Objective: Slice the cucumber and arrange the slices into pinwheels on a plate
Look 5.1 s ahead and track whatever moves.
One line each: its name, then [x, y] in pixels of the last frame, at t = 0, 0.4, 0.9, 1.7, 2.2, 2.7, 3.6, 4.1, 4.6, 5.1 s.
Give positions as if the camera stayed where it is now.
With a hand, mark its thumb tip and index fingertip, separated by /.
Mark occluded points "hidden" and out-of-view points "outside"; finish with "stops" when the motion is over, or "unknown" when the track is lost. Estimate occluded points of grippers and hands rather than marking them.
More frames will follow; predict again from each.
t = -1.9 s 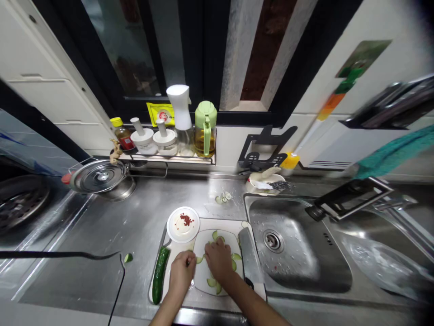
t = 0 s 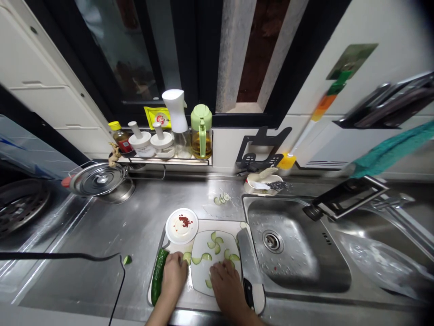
half-moon cucumber slice: [188, 257] [188, 259] [187, 263] [190, 256] [198, 254] [201, 251] stops
half-moon cucumber slice: hidden hidden hidden [192, 269] [200, 269] [202, 267] stops
left hand: [182, 260]/[185, 256] [182, 259]/[184, 261] [184, 263]/[184, 264] [189, 257]/[188, 252] [195, 254]/[196, 255] [196, 251]/[200, 254] [195, 252]/[201, 244] [197, 249]/[200, 254] [180, 227]/[183, 227] [184, 225]/[187, 227]
right hand: [214, 276]/[211, 271] [210, 277]/[206, 275] [192, 261]/[187, 261] [196, 264]/[194, 269] [207, 267]/[204, 269] [210, 263]/[205, 267] [209, 262]/[203, 265] [209, 263]/[204, 265] [212, 263]/[208, 267] [212, 264]/[207, 268]

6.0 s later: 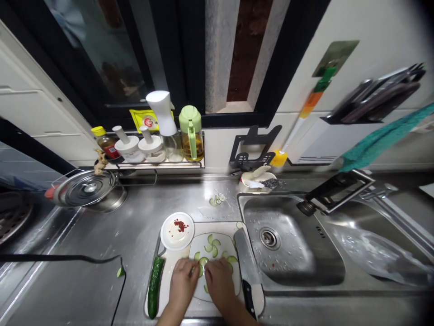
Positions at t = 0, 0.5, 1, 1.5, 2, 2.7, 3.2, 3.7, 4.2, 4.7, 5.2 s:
left hand: [197, 265]/[199, 266] [197, 264]/[199, 266] [197, 265]/[200, 266] [198, 265]/[200, 264] [196, 264]/[197, 263] [178, 226]/[180, 226] [178, 225]/[181, 230] [195, 241]/[197, 243] [209, 245]/[212, 247] stops
right hand: [209, 268]/[205, 273] [205, 267]/[200, 268] [205, 266]/[201, 269] [206, 266]/[201, 268] [206, 266]/[201, 267] [208, 266]/[202, 264] [209, 266]/[203, 264] [225, 260]/[219, 259] [220, 254]/[214, 248] [219, 252]/[213, 248] [219, 250]/[213, 246]

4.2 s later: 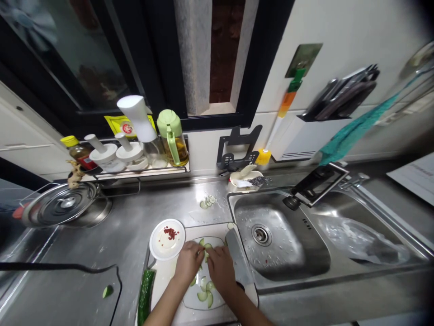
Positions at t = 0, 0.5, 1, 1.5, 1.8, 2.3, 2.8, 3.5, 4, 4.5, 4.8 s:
left hand: [200, 250]/[203, 252] [201, 248]/[204, 251] [201, 249]/[205, 248] [185, 245]/[188, 242] [166, 236]/[170, 237] [166, 231]/[170, 233] [202, 256]/[207, 259] [221, 267]/[220, 272] [217, 263]/[220, 265] [194, 260]/[199, 257] [166, 244]/[169, 242]
right hand: [212, 258]/[205, 253] [211, 256]/[205, 252] [211, 254]/[205, 250] [213, 253]/[208, 250] [213, 256]/[207, 253] [215, 257]/[209, 253] [236, 272]/[229, 267] [229, 279]/[222, 275] [228, 278]/[221, 271] [228, 278]/[221, 273] [225, 276]/[218, 272]

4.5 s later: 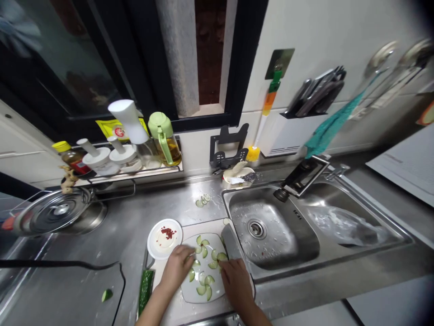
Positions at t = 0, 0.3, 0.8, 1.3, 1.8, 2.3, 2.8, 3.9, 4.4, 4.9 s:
left hand: [192, 255]/[196, 252] [164, 242]/[167, 241] [162, 233]/[163, 234] [163, 231]/[165, 234] [162, 242]/[165, 242] [200, 286]/[202, 293] [201, 287]/[204, 293] [201, 288]/[204, 290] [187, 270]/[189, 270] [189, 264]/[190, 267]
right hand: [225, 270]/[218, 266] [222, 268]/[215, 265] [214, 265]/[208, 266] [214, 265]/[208, 266] [214, 267]/[209, 267] [215, 286]/[208, 285] [213, 293]/[205, 289] [213, 290]/[205, 287] [214, 287]/[207, 283] [216, 286]/[208, 281]

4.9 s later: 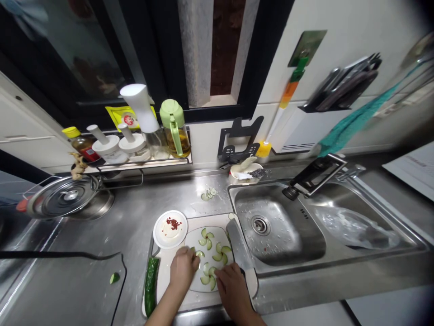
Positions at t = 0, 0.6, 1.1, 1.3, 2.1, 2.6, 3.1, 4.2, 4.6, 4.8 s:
right hand: [220, 278]/[213, 273] [219, 277]/[212, 273] [219, 276]/[213, 273] [219, 277]/[213, 274] [219, 277]/[212, 273] [220, 278]/[213, 274] [220, 276]/[214, 273] [200, 257]/[196, 261] stops

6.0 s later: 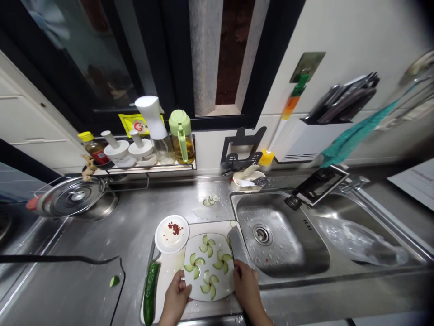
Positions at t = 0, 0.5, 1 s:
left hand: [196, 281]/[191, 274] [190, 279]/[187, 270] [185, 275]/[182, 267]
right hand: [239, 269]/[231, 263] [235, 265]/[232, 264] [227, 261]/[234, 255]

